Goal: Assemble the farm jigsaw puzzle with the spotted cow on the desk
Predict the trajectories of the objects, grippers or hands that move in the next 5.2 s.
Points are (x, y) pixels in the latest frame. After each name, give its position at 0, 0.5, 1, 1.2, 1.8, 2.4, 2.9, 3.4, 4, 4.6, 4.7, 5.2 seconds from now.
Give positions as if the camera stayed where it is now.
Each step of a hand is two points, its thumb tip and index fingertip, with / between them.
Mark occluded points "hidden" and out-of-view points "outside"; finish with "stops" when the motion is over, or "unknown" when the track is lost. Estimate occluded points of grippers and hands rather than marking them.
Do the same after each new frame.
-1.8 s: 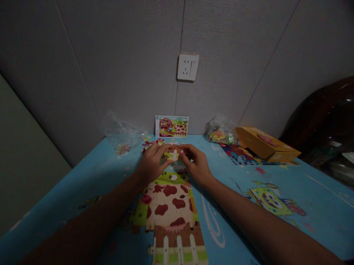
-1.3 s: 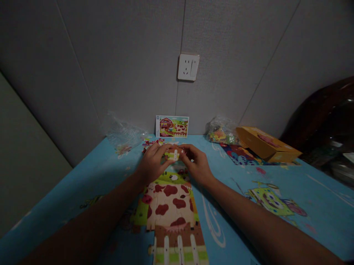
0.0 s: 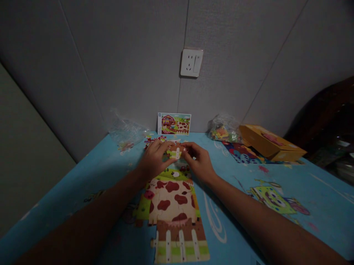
partly assembled cow puzzle: (173, 200) (173, 200) (173, 200) (173, 200) (173, 200) (173, 200) (173, 200) (176, 198) (173, 196) (183, 198) (186, 199) (187, 199)
white fence puzzle piece: (176, 152) (143, 236) hidden hidden hidden hidden hidden (150, 243) (149, 235) (159, 239) (162, 240) (163, 239)
left hand: (176, 158)/(175, 145) (136, 246)/(144, 217) outside/(156, 245) outside/(153, 243) outside/(161, 237) (161, 263)/(162, 230) (175, 245)/(182, 212) (190, 218)/(192, 185) (150, 169)/(152, 164) (157, 176)/(158, 168) (159, 178)/(158, 170) (164, 171)/(166, 159)
right hand: (182, 151)/(179, 146) (181, 152)/(178, 150) (181, 153)/(177, 153) (181, 154)/(177, 153) (179, 156)/(174, 155) (179, 162)/(172, 162) (178, 166)/(175, 166) (182, 164)/(181, 167) (186, 150)/(187, 145) (192, 152)/(190, 147) (193, 152)/(191, 146) (191, 146)/(193, 135)

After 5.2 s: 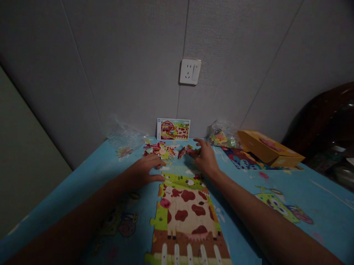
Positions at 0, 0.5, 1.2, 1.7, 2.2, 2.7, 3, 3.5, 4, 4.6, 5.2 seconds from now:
pink and green pig puzzle piece: (189, 150) (167, 164) (170, 171) (172, 165) (171, 167) (171, 169) (170, 171) (170, 173) (169, 173) (166, 173) (169, 166)
left hand: (163, 178)/(165, 166) (168, 173)/(167, 154) (161, 165)/(164, 169) (169, 178)/(172, 158) (170, 176)/(172, 159) (170, 177)/(173, 160) (170, 179)/(171, 163) (171, 182)/(170, 167) (171, 182)/(170, 167) (168, 179)/(165, 169) (169, 174)/(169, 160)
right hand: (191, 152)/(192, 141) (170, 168)/(171, 158) (174, 165)/(170, 167) (176, 160)/(177, 158) (173, 169)/(174, 161) (175, 173)/(175, 166) (176, 174)/(174, 167) (175, 176)/(172, 168) (175, 176)/(171, 168) (172, 176)/(168, 164) (175, 163)/(174, 161)

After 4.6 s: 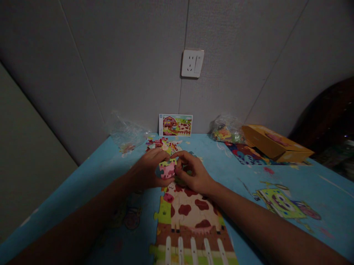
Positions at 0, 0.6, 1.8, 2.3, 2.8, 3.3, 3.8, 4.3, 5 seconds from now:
partly assembled cow puzzle: (190, 205) (190, 205) (190, 205) (190, 205) (196, 201) (198, 196) stops
white fence puzzle piece: (166, 248) (166, 248) (166, 248) (166, 248) (177, 246) (180, 233) stops
pink and green pig puzzle piece: (168, 169) (171, 161) (193, 146) (190, 152) (193, 152) (177, 170) (181, 169) stops
left hand: (171, 175)/(168, 165) (172, 170)/(172, 155) (156, 152)/(159, 147) (159, 207)/(177, 175) (169, 210)/(184, 179) (169, 160)/(170, 159) (166, 160)/(168, 166) (171, 162)/(171, 148) (169, 163)/(169, 155)
right hand: (175, 171)/(171, 160) (178, 159)/(177, 157) (194, 147)/(190, 145) (189, 156)/(190, 152) (189, 156)/(188, 149) (175, 163)/(171, 159) (179, 155)/(176, 151) (176, 160)/(180, 157) (178, 161)/(177, 164)

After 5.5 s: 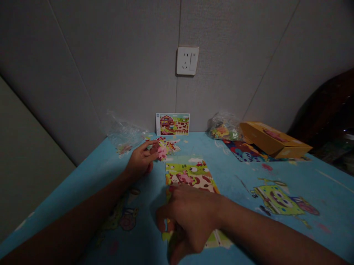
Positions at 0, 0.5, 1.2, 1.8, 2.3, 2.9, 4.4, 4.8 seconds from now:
pink and green pig puzzle piece: (184, 178) (185, 174) (185, 172) (186, 171) hidden hidden hidden (186, 167)
pink and brown pig puzzle piece: (159, 152) (160, 154) (160, 154) (163, 159) (167, 166) (169, 167) (152, 213) (152, 208)
left hand: (161, 153)/(158, 143) (162, 153)/(153, 148) (162, 153)/(152, 149) (166, 157)/(155, 154) (170, 164)/(162, 160) (170, 168)/(167, 163) (150, 225)/(160, 204) (150, 219)/(153, 201)
right hand: outside/(162, 232) (171, 244)/(163, 221) (171, 192)/(176, 188) (185, 176)/(193, 170) (183, 169)/(184, 164) (179, 170)/(178, 168) (193, 155)/(192, 156) (190, 161)/(193, 161)

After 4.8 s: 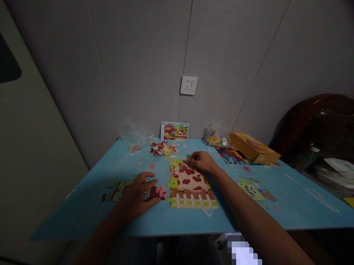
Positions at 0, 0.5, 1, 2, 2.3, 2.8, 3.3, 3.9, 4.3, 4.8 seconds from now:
pink and green pig puzzle piece: (184, 166) (184, 164) (185, 164) (185, 166) (184, 163) (178, 162) (177, 160) (176, 160) (175, 163) (177, 164)
pink and brown pig puzzle piece: (158, 192) (156, 190) (175, 157) (184, 150) stops
left hand: (157, 199)/(159, 187) (155, 192)/(154, 184) (173, 156)/(175, 151) (159, 152)/(156, 146) (168, 161)/(168, 147) (175, 168)/(178, 156) (175, 165)/(179, 153) (177, 167)/(179, 156) (178, 166)/(176, 158) (175, 171)/(178, 160)
right hand: (187, 161)/(190, 162) (185, 168)/(189, 165) (185, 168)/(189, 164) (188, 172)/(189, 164) (188, 167)/(186, 161) (182, 162)/(180, 159) (183, 163)/(180, 155) (179, 161)/(179, 154) (180, 158)/(181, 169) (179, 162)/(182, 169)

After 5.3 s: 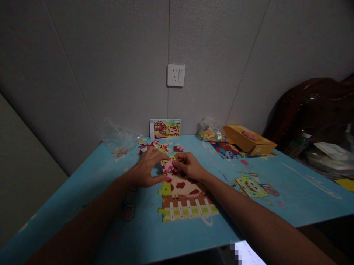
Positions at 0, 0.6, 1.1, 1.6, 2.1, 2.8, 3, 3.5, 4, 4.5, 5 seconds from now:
pink and green pig puzzle piece: (169, 166) (180, 149) (189, 147) (190, 145) (185, 146) (183, 148) (183, 148) (183, 148) (183, 148) (183, 149) hidden
red and white puzzle piece: hidden hidden hidden hidden hidden (149, 151) (149, 151) (148, 149) (146, 152) (147, 152) (163, 149)
left hand: (166, 175)/(170, 162) (152, 156)/(152, 143) (154, 157)/(150, 144) (154, 156)/(150, 144) (154, 157)/(153, 145) (150, 155)/(152, 144) (147, 153)/(148, 142) (148, 149)/(147, 138) (149, 158)/(147, 147) (150, 156)/(148, 151) (158, 154)/(157, 153)
right hand: (170, 163)/(176, 167) (185, 148)/(185, 152) (193, 148)/(193, 146) (195, 147)/(195, 147) (190, 147)/(190, 146) (187, 149)/(187, 148) (187, 149)/(187, 149) (187, 149)/(188, 147) (186, 149)/(188, 147) (186, 149)/(187, 148) (170, 153)/(170, 149)

